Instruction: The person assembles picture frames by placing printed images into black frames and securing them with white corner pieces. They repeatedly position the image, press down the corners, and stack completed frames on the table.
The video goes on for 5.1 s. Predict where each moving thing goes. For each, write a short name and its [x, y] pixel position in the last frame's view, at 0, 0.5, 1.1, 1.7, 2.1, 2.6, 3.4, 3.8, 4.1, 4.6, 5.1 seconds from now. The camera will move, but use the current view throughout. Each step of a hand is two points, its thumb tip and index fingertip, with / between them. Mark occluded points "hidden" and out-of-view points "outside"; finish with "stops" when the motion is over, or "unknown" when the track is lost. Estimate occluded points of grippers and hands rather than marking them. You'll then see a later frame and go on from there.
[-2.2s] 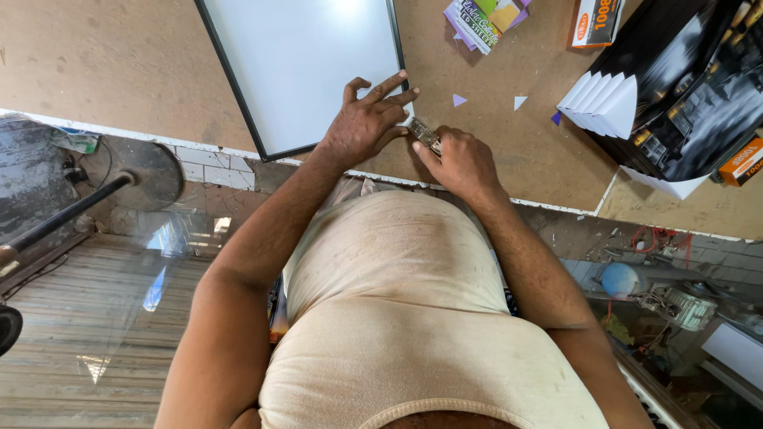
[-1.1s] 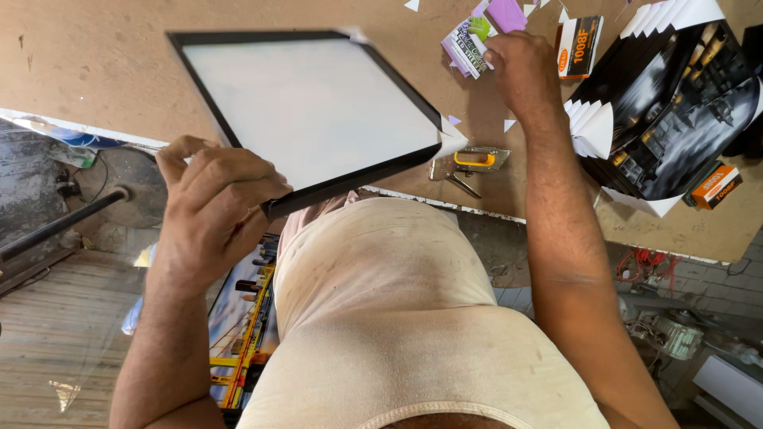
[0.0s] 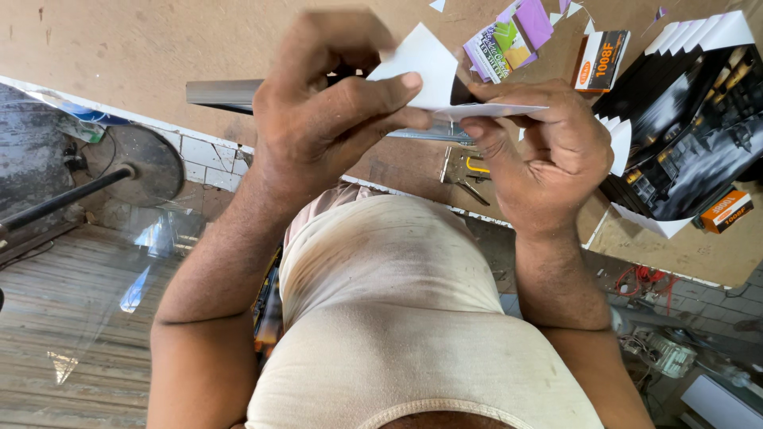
black frame with blue winter picture: [352, 110] [366, 117] [319, 62] [323, 65] [324, 62] [334, 148] [340, 127] [356, 129] [363, 141] [323, 68] [322, 64]
metal staple gun with yellow trim: [471, 167] [471, 167] [465, 169] [438, 144] [476, 153] [459, 178] [459, 178] [459, 178] [459, 170] [459, 165] [426, 152]
white card corner protector: [441, 86] [445, 136] [416, 116] [417, 119] [417, 121] [487, 158] hidden hidden hidden outside outside
white card corner protector: hidden hidden hidden hidden hidden [508, 48] [419, 118] [433, 136] [425, 159] [409, 136] [408, 130]
left hand: [424, 121]/[400, 90] [433, 154]/[443, 101] [417, 141]/[411, 127] [418, 146]/[410, 128] [301, 175]/[285, 157] [320, 185]/[317, 164] [406, 125]/[354, 77] [412, 160]/[395, 127] [414, 169]/[440, 109] [411, 149]/[411, 136] [411, 151]/[402, 136]
right hand: [469, 120]/[498, 95] [449, 95]/[444, 118] [465, 188]/[479, 172] [423, 150]/[445, 157] [466, 137]/[498, 134] [511, 57]/[518, 49] [447, 130]/[468, 108] [438, 139]/[442, 119] [428, 117]/[436, 147] [455, 191]/[470, 169] [417, 163]/[439, 164]

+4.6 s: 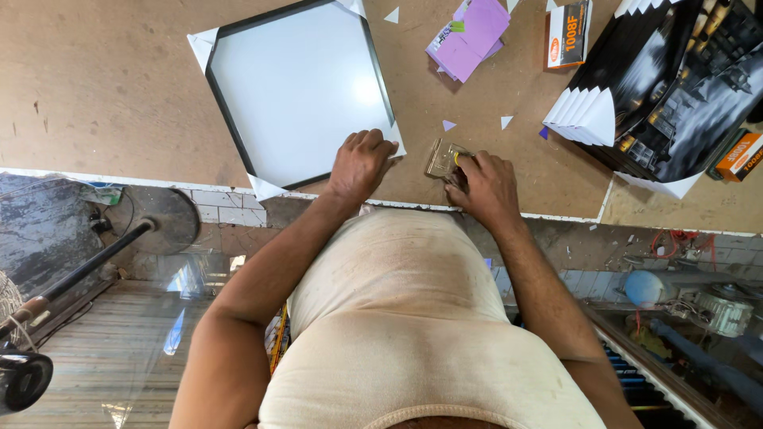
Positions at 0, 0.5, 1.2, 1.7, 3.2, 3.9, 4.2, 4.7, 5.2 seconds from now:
black frame with blue winter picture: [300, 95] [299, 91] [326, 76] [650, 92] [716, 90] stops
black frame with lighthouse picture: hidden hidden hidden outside outside outside [340, 162] [351, 161] [367, 157]
metal staple gun with yellow trim: [451, 162] [416, 155] [494, 155] hidden [492, 159] stops
white card corner protector: [353, 6] outside outside outside outside stops
white card corner protector: [396, 143] [395, 137] [402, 137] outside [617, 121] stops
white card corner protector: hidden hidden hidden hidden hidden hidden [471, 23] [539, 75] [429, 138]
left hand: [399, 156]/[396, 144] [399, 158]/[388, 145] [347, 166]/[346, 156] [590, 54]/[574, 42] outside outside [274, 155]/[239, 112] [400, 164]/[398, 111] [416, 151]/[388, 92]
right hand: [450, 189]/[461, 165] [408, 169]/[431, 165] [481, 161]/[500, 153] [698, 197]/[674, 173] [662, 234]/[699, 235] [521, 117]/[547, 89] [444, 70]/[458, 62] [594, 119]/[585, 110] [462, 159]/[476, 138]

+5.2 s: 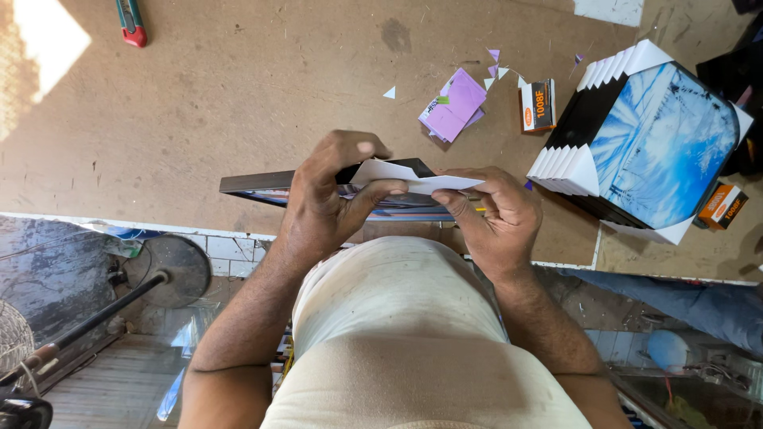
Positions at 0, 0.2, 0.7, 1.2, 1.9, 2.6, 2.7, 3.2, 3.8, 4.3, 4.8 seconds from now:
black frame with lighthouse picture: [364, 197] [367, 191] [373, 202] [362, 168] [315, 148] [312, 154] [313, 152] [300, 180] [300, 206] [312, 197] [329, 206]
metal staple gun with yellow trim: [480, 207] [480, 207] [480, 207] [480, 207] [446, 218] [413, 205] [416, 210] [440, 214] stops
white card corner protector: [411, 179] [409, 173] [418, 205] [389, 164] [399, 188] [400, 192] [398, 191] [390, 213] [407, 200] [393, 170] [381, 145]
white card corner protector: hidden hidden hidden hidden hidden hidden hidden [454, 99] [445, 92] [367, 177] [385, 205]
left hand: [402, 189]/[376, 144] [396, 181]/[372, 172] [398, 224]/[385, 207] [375, 178]/[381, 145] [398, 205]/[390, 195] [403, 208]/[397, 194] [395, 215]/[395, 193] [283, 265]/[285, 254] [331, 206]/[310, 169] [358, 191]/[322, 149] [372, 227]/[354, 198]
right hand: [441, 196]/[450, 179] [439, 190]/[445, 176] [425, 194]/[430, 202] [446, 167]/[459, 168] [439, 227]/[457, 229] [404, 211]/[426, 214] [408, 214]/[433, 216] [436, 135]/[453, 115] [485, 110]/[485, 111] [403, 185]/[415, 169] [388, 187]/[390, 195]

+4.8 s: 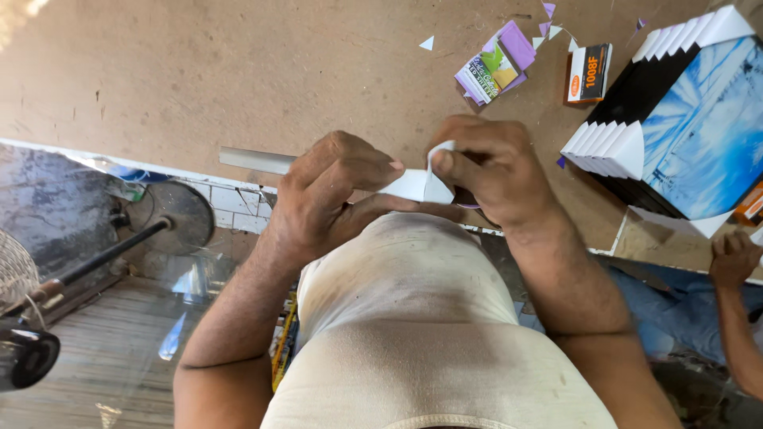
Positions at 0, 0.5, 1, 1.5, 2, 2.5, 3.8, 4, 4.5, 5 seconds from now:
black frame with lighthouse picture: [358, 179] [314, 141] [320, 117] [323, 118] [326, 116] [337, 221] [342, 198] [346, 197] [325, 134] [330, 120]
metal staple gun with yellow trim: [472, 188] [471, 186] [463, 185] [435, 175] [483, 191] [483, 191] hidden hidden [464, 191] [447, 184]
white card corner protector: [420, 109] [406, 82] [368, 29] [371, 29] [374, 28] hidden hidden hidden [238, 87] [243, 81]
white card corner protector: [423, 181] [416, 162] [413, 157] [420, 156] [416, 161] [472, 186] hidden hidden [373, 44] [376, 33]
white card corner protector: hidden hidden hidden hidden hidden [491, 66] [416, 203] [410, 208] [416, 175] [420, 165]
left hand: [408, 206]/[391, 172] [409, 197]/[403, 164] [414, 178]/[408, 167] [421, 178]/[410, 167] [311, 219]/[297, 206] [347, 248]/[320, 235] [405, 231]/[394, 192] [399, 234]/[407, 184] [417, 193]/[413, 180] [421, 186]/[411, 172]
right hand: [426, 159]/[425, 168] [468, 186]/[484, 165] [457, 195]/[476, 196] [426, 182]/[447, 183] [475, 140]/[504, 124] [494, 74]/[501, 65] [421, 170]/[420, 181] [404, 172]/[410, 186] [456, 213]/[465, 187] [439, 195]/[459, 192]

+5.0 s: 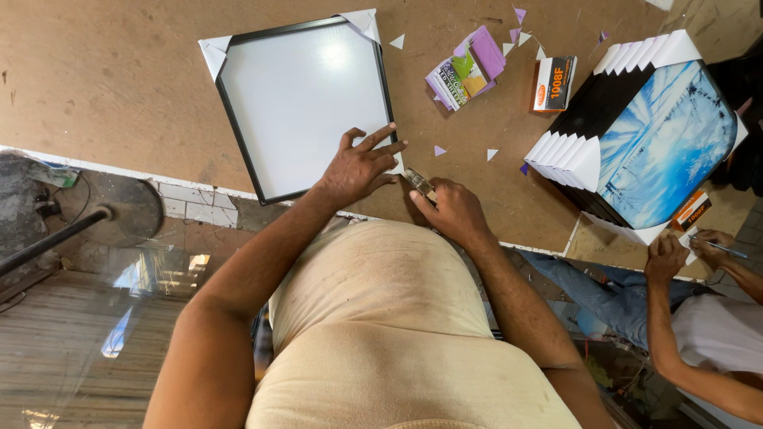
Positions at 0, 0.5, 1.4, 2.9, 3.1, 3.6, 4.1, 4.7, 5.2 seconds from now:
black frame with lighthouse picture: [306, 107] [302, 110] [231, 270] [357, 196] [341, 163] [292, 94] [289, 90] [290, 91] [378, 96]
metal staple gun with yellow trim: [421, 185] [415, 183] [463, 202] [463, 202] [463, 202] [435, 204] [407, 184] [394, 178] [447, 192]
white card corner protector: [213, 54] [209, 56] [52, 300] [196, 173] [170, 148] [248, 182] [247, 180] [247, 180] [399, 182]
white card corner protector: [362, 23] [359, 23] hidden hidden hidden [197, 32] [197, 28] [199, 30] [369, 53]
white card corner protector: [396, 163] [393, 163] [395, 233] hidden hidden [350, 5] [350, 6] [353, 8] [447, 17]
white card corner protector: hidden hidden [451, 87] [395, 194] [361, 133] [383, 150] [379, 152] [380, 152] [401, 131]
left hand: [396, 184]/[387, 170] [391, 187]/[388, 168] [288, 240]/[266, 211] [352, 204]/[367, 153] [321, 144]/[331, 106] [379, 171]/[378, 158] [378, 178]/[376, 157] [378, 175]/[374, 161] [315, 170]/[304, 159]
right hand: [413, 195]/[432, 194] [401, 189]/[423, 192] [467, 79]/[474, 73] [369, 153]/[364, 177] [407, 132]/[410, 134] [422, 230]/[436, 199] [396, 197]/[418, 201] [380, 183]/[403, 188] [460, 196]/[473, 187]

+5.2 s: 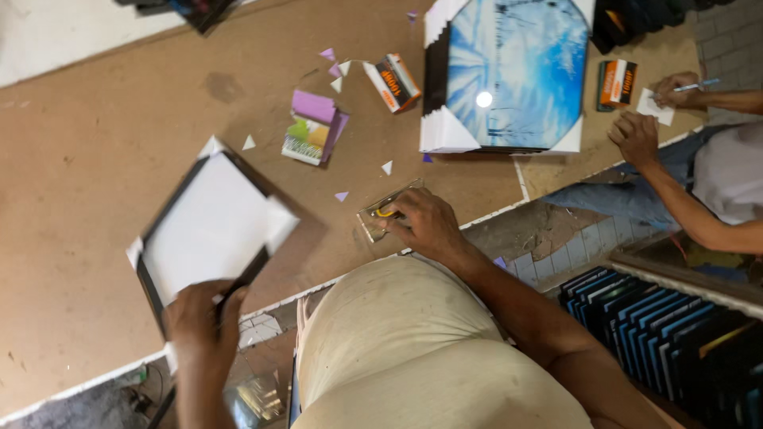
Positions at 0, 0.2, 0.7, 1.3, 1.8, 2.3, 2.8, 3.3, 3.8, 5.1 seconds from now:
black frame with lighthouse picture: [209, 238] [311, 235] [557, 58] [549, 52] [551, 63] stops
black frame with green garden picture: hidden outside outside outside outside outside [75, 234] [249, 341] [230, 353] [246, 318]
metal staple gun with yellow trim: [385, 214] [400, 208] [409, 207] [409, 207] [409, 207] [409, 207] [409, 207] [409, 207] [409, 207] hidden
white card corner protector: [309, 259] [357, 227] [494, 134] [476, 120] [605, 144] stops
white card corner protector: [135, 251] [332, 209] [604, 151] [612, 121] outside outside outside outside outside hidden
white card corner protector: [212, 147] [418, 137] outside outside outside stops
white card corner protector: [280, 222] [166, 239] outside outside [481, 132] stops
white card corner protector: hidden hidden hidden hidden hidden hidden hidden [316, 114] [321, 131] [296, 288]
left hand: [241, 294]/[228, 290] [202, 292]/[179, 266] [468, 71]/[448, 61] [435, 156]/[425, 148] outside outside outside [247, 344]/[217, 331] [277, 336]/[240, 309] [286, 316]/[253, 305]
right hand: [380, 224]/[389, 208] [416, 219]/[419, 180] [596, 122]/[572, 126] [562, 164]/[578, 161] [548, 196]/[556, 197] [555, 210]/[562, 206] [507, 209]/[512, 201] [320, 160]/[332, 129] [361, 139]/[361, 134] [290, 273]/[303, 268]

